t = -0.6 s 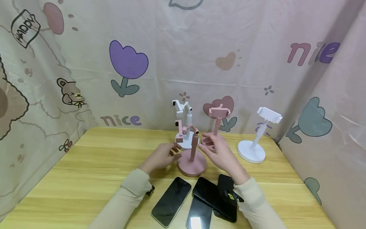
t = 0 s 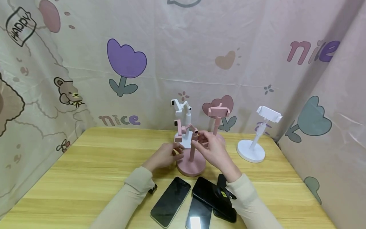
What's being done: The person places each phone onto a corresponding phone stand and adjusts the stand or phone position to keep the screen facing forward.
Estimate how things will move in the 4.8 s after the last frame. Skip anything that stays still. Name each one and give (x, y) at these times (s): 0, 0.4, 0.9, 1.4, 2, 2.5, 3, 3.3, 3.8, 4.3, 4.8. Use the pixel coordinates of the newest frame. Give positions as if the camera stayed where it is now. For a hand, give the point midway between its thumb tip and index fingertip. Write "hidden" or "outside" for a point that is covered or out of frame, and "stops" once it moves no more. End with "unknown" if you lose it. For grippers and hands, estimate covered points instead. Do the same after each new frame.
pink phone stand: (192, 153) (192, 153) (193, 153) (193, 153) (192, 154) (190, 156) stops
left hand: (180, 154) (181, 156) (181, 158) (180, 160) (182, 158) (182, 158) (182, 159) stops

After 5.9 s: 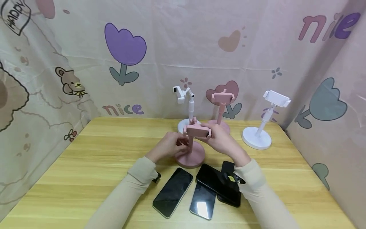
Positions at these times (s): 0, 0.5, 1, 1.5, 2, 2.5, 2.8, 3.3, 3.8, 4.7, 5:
left hand: (186, 148) (179, 139) unknown
right hand: (192, 135) (200, 152) (197, 164) (194, 175) (196, 176) (196, 178) (197, 178) (199, 179) (201, 182) (202, 181) (201, 178)

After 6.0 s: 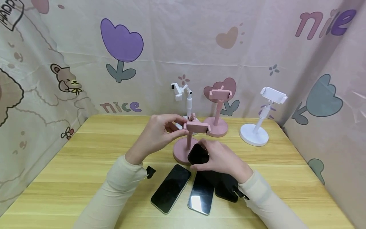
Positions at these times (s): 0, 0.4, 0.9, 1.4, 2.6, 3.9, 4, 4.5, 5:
black smartphone: (210, 172) (210, 165) (208, 159) (208, 155) (210, 152) (211, 151) (211, 151) (211, 151) (213, 148)
right hand: (191, 157) (195, 153) (198, 150) (200, 149) (201, 146) (202, 144) (202, 144) (203, 144) (206, 140)

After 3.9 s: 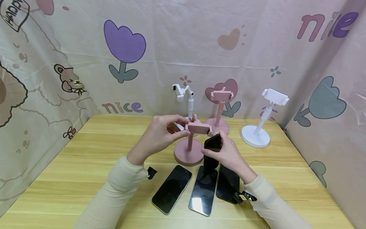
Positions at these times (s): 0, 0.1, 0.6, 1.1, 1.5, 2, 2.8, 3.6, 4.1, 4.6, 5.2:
black smartphone: (212, 152) (212, 152) (212, 152) (214, 149) (217, 147) (220, 143) (226, 140) (232, 137) (235, 129) (233, 123) (228, 118)
right hand: (203, 144) (203, 144) (204, 145) (208, 141) (212, 139) (217, 135) (224, 131) (232, 126) (240, 117) (239, 110) (236, 106)

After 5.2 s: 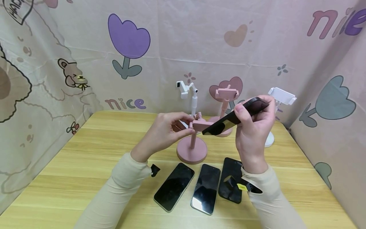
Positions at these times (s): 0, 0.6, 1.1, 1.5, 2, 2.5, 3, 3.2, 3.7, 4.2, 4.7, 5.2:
black smartphone: (234, 117) (232, 114) (230, 114) (225, 115) (223, 115) (223, 114) (223, 115) (221, 114) (219, 113) (216, 113) stops
right hand: (244, 104) (241, 102) (239, 101) (231, 103) (223, 105) (225, 104) (224, 103) (222, 103) (217, 103) (210, 102) (209, 100) (207, 104)

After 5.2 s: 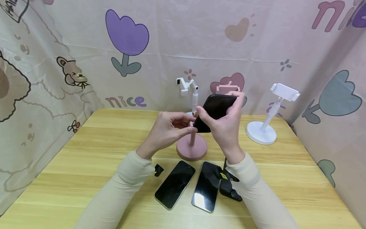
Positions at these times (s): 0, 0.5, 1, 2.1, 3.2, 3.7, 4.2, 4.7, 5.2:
black smartphone: (214, 112) (210, 117) (208, 119) (208, 121) (207, 121) (207, 120) (205, 118) stops
left hand: (192, 127) (193, 127) (193, 126) (193, 127) (192, 126) (192, 125) (189, 122) (188, 119) (188, 119)
right hand: (207, 102) (202, 107) (201, 112) (213, 107) unknown

